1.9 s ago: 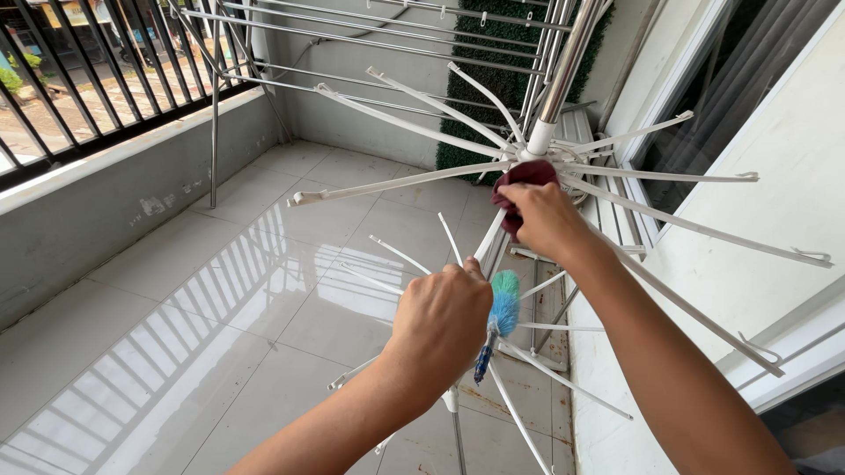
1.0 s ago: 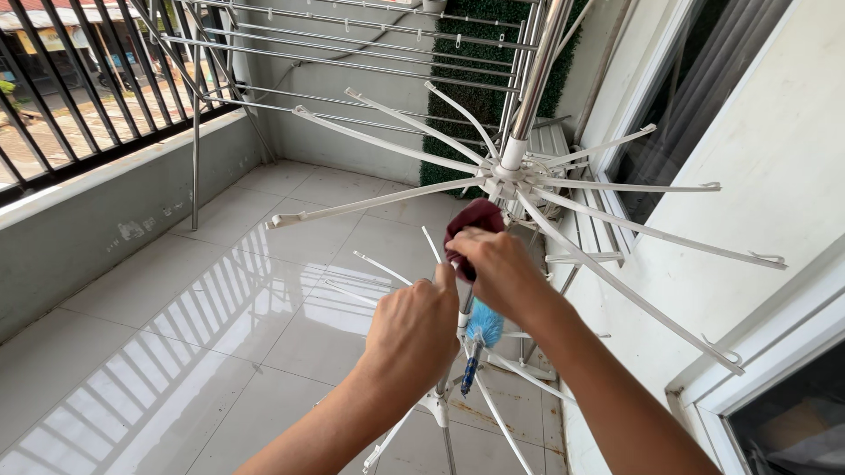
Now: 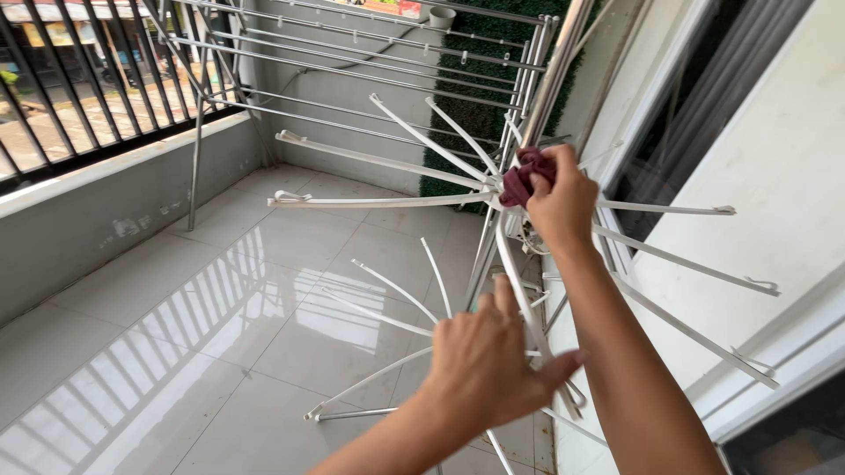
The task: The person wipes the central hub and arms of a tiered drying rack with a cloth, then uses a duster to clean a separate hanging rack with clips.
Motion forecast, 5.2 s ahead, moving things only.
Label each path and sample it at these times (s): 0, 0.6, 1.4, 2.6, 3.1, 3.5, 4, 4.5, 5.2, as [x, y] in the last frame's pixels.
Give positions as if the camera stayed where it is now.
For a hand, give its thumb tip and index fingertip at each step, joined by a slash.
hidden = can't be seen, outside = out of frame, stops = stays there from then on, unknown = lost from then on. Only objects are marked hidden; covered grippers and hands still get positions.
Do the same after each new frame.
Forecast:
maroon cloth: [527, 177] [519, 181] [503, 191] [480, 199] [477, 177] [454, 223] [448, 188] [422, 203] [439, 215]
tiered drying rack with white radial arms: [506, 193] [526, 172] [511, 180] [500, 165] [508, 149] [517, 169] [525, 175] [529, 182] [545, 197]
left hand: [585, 358]/[490, 283] [493, 362]/[473, 302] [479, 292]/[474, 318] [405, 306]/[398, 307] [407, 303]/[399, 302] [402, 296]/[401, 284] [379, 240]/[373, 223] [356, 231]/[348, 220] [358, 242]/[341, 235]
right hand: [535, 176]/[545, 158] [509, 202]/[520, 178] [497, 211]/[510, 190] [494, 202]/[502, 191] [485, 177]/[495, 172] [477, 229]/[466, 217] [451, 175]/[466, 167] [432, 195]/[423, 185] [441, 205]/[438, 198]

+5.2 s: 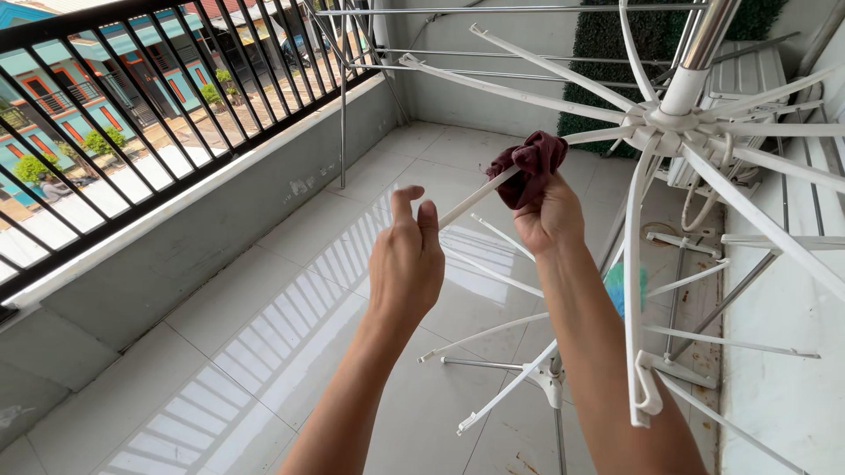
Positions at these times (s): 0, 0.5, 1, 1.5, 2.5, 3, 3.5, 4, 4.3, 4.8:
maroon cloth: [528, 168] [494, 275] [614, 164] [525, 221] [817, 241] [737, 84] [652, 131] [820, 156] [767, 78] [697, 124]
tiered drying rack with white radial arms: [664, 129] [677, 131] [745, 118] [732, 109] [705, 145] [660, 128] [606, 109] [625, 117] [613, 121] [625, 115]
left hand: [425, 200]/[414, 194] [430, 203]/[391, 185] [647, 382]/[594, 352] [471, 291]/[465, 295] [613, 355]/[576, 290] [415, 259]/[448, 213] [552, 160]/[567, 122] [614, 176]/[626, 120] [609, 176]/[620, 121] [596, 180]/[632, 127]
right hand: [531, 155]/[527, 148] [514, 254]/[492, 251] [628, 153]/[626, 146] [535, 202]/[523, 189] [824, 255]/[827, 227] [764, 97]/[776, 36] [643, 162]/[646, 147] [843, 173]/outside [803, 91]/[807, 61] [667, 141]/[682, 151]

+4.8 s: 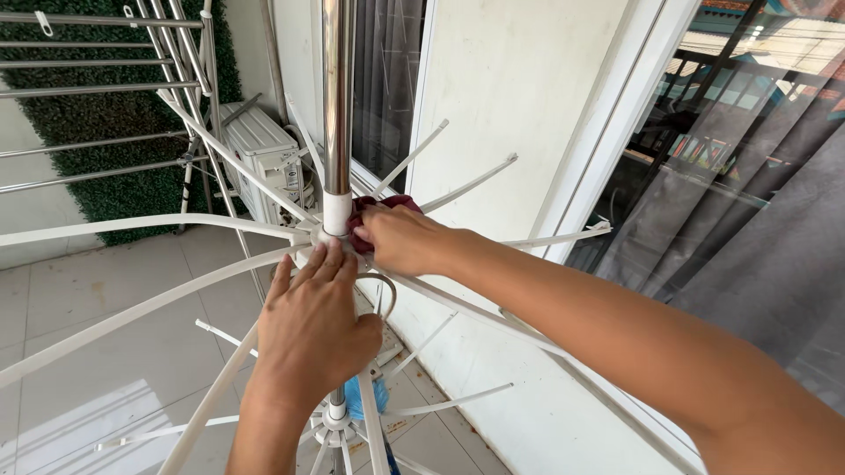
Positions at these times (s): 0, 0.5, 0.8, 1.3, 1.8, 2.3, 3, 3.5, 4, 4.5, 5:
maroon cloth: [376, 215] [380, 221] [377, 223] [380, 249] [371, 258] [379, 258] [378, 262] [477, 316] [554, 339] [401, 275] [370, 252]
right hand: [368, 240]/[376, 240] [372, 227]/[383, 236] [367, 246]/[371, 243] [384, 262]/[373, 247] [380, 272]/[375, 261] [376, 271]/[369, 261] [384, 283]/[386, 259] [476, 338]/[482, 311] [552, 354]/[562, 332] [406, 292]/[416, 281] [370, 276]/[385, 269]

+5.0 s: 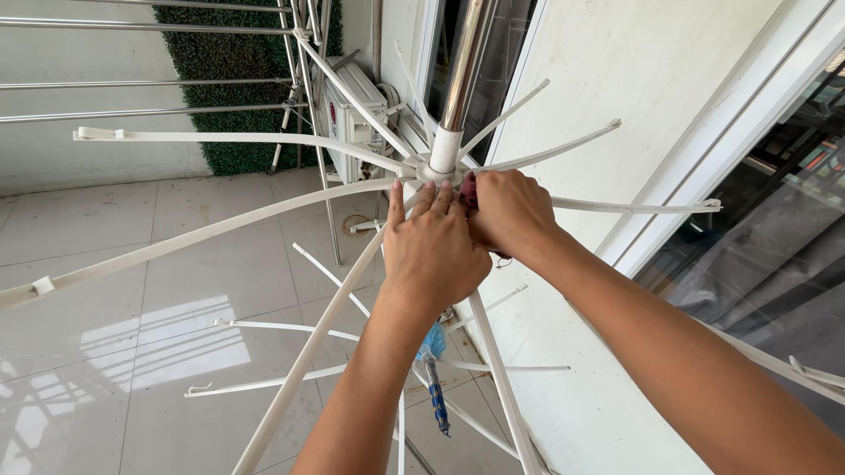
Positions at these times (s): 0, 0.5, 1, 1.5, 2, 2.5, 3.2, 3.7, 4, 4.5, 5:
maroon cloth: [470, 194] [488, 205] [616, 304] [772, 182] [530, 195] [463, 187] [576, 207] [665, 233] [597, 222] [472, 187] [635, 233]
left hand: [464, 243]/[452, 199] [459, 243]/[452, 193] [456, 244]/[450, 192] [458, 248]/[454, 193] [455, 251]/[464, 186] [453, 244]/[460, 206] [458, 246]/[475, 182] [460, 251]/[476, 180] [457, 254]/[471, 184] [454, 249]/[469, 198] [456, 245]/[473, 205]
right hand: [467, 216]/[481, 212] [497, 229]/[507, 224] [635, 321]/[641, 309] [769, 193]/[777, 180] [527, 208]/[535, 203] [484, 202]/[483, 192] [575, 215]/[584, 212] [653, 237]/[652, 235] [588, 229]/[601, 232] [478, 201]/[488, 194] [620, 234]/[631, 240]

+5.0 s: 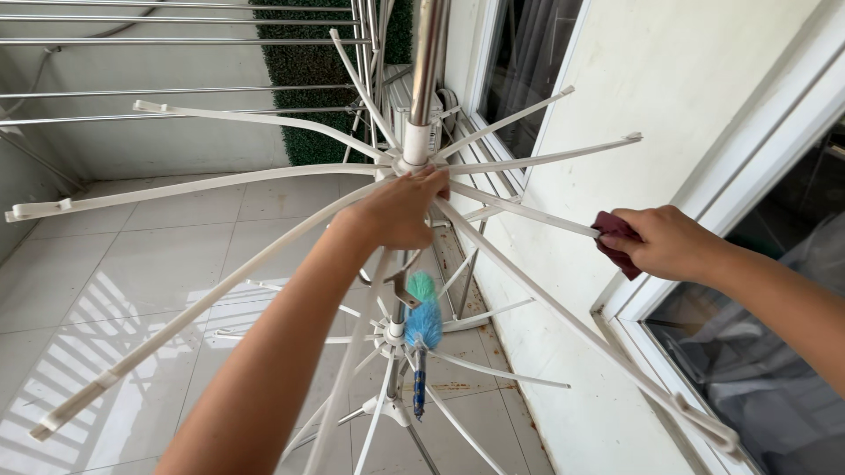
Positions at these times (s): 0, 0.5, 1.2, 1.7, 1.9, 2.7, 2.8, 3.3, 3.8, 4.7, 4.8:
maroon cloth: [617, 243] [626, 379] [540, 185] [442, 184] [475, 213] [487, 217] [451, 190] [503, 245] [681, 338] [760, 242] [694, 278]
tiered drying rack with white radial arms: [415, 169] [434, 191] [418, 176] [403, 170] [408, 175] [417, 168] [418, 170] [430, 180] [440, 176] [450, 184] [450, 184]
left hand: [418, 234]/[442, 199] [442, 221]/[457, 201] [458, 245]/[434, 183] [441, 245]/[427, 183] [440, 247]/[432, 187] [435, 246]/[433, 186] [432, 250]/[433, 189] [426, 254]/[432, 197] [422, 249]/[429, 194] [383, 235]/[379, 178] [412, 234]/[388, 178]
right hand: [599, 242]/[614, 250] [598, 370]/[617, 386] [527, 183]/[542, 184] [447, 206]/[459, 201] [469, 223]/[485, 223] [482, 230]/[496, 233] [461, 218]/[464, 210] [530, 277]/[528, 267] [667, 327]/[663, 343] [792, 228]/[772, 190] [700, 259]/[669, 236]

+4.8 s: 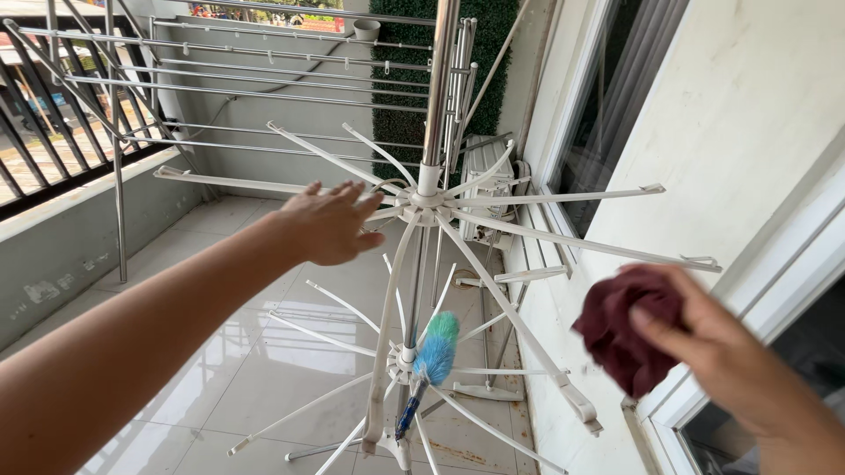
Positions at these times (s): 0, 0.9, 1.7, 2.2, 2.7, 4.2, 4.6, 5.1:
maroon cloth: [630, 327] [432, 241] [417, 298] [423, 256] [420, 294] [418, 285] [425, 337] [469, 189]
tiered drying rack with white radial arms: [425, 206] [420, 205] [404, 209] [439, 212] [426, 218] [395, 195] [397, 186] [392, 176]
left hand: [382, 241]/[379, 194] [367, 265]/[407, 215] [359, 265]/[398, 223] [313, 263]/[339, 250] [371, 324]/[379, 303] [326, 287]/[348, 247] [315, 270]/[333, 239] [329, 252]/[327, 235]
right hand: [632, 307]/[615, 283] [417, 237]/[432, 223] [407, 291]/[421, 281] [409, 254]/[428, 236] [409, 288]/[422, 281] [410, 285]/[416, 277] [415, 326]/[418, 322] [471, 187]/[471, 173]

